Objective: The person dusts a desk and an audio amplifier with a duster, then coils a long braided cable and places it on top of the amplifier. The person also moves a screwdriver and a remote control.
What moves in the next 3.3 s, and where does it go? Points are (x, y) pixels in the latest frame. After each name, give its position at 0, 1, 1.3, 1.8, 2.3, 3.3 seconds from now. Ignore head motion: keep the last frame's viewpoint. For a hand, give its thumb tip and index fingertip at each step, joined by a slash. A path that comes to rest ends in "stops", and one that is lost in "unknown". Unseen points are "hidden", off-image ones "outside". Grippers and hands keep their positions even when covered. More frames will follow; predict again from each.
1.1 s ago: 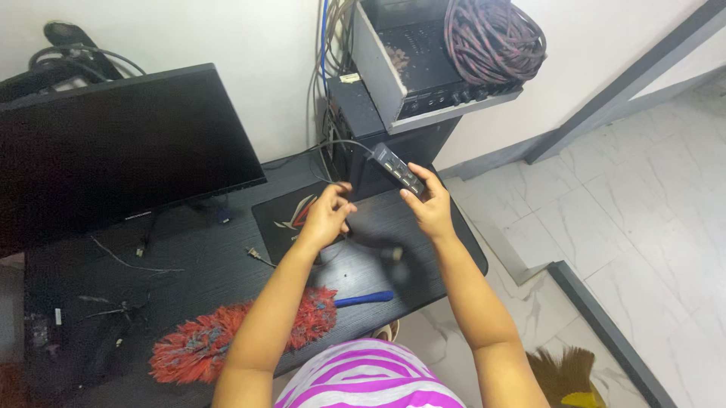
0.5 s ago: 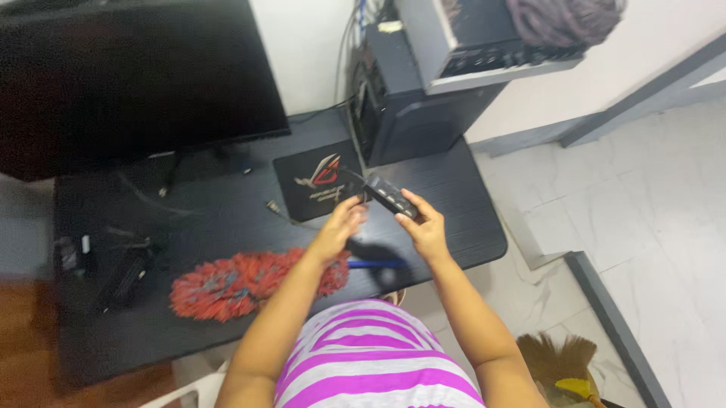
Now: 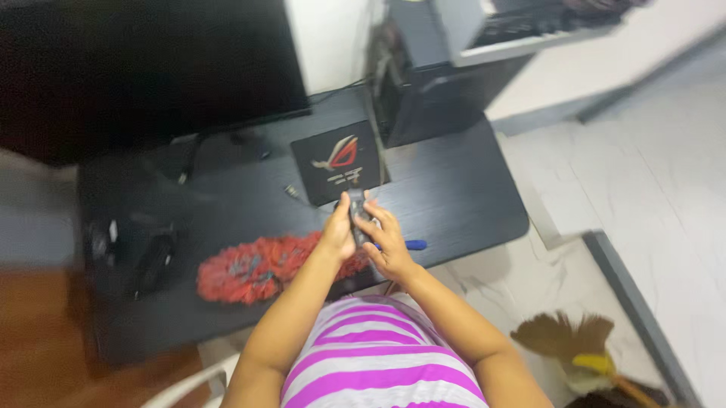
black USB hub with short cable: (358, 218) (569, 342) (615, 376) outside outside hidden
dark folded cloth: hidden outside outside outside outside (680, 334)
left hand: (343, 194)/(369, 194) (573, 342)/(584, 333) (631, 384)/(635, 369) outside outside (606, 298)/(612, 289)
right hand: (365, 242)/(363, 219) (618, 346)/(596, 320) (684, 393)/(664, 387) outside outside (620, 331)/(649, 320)

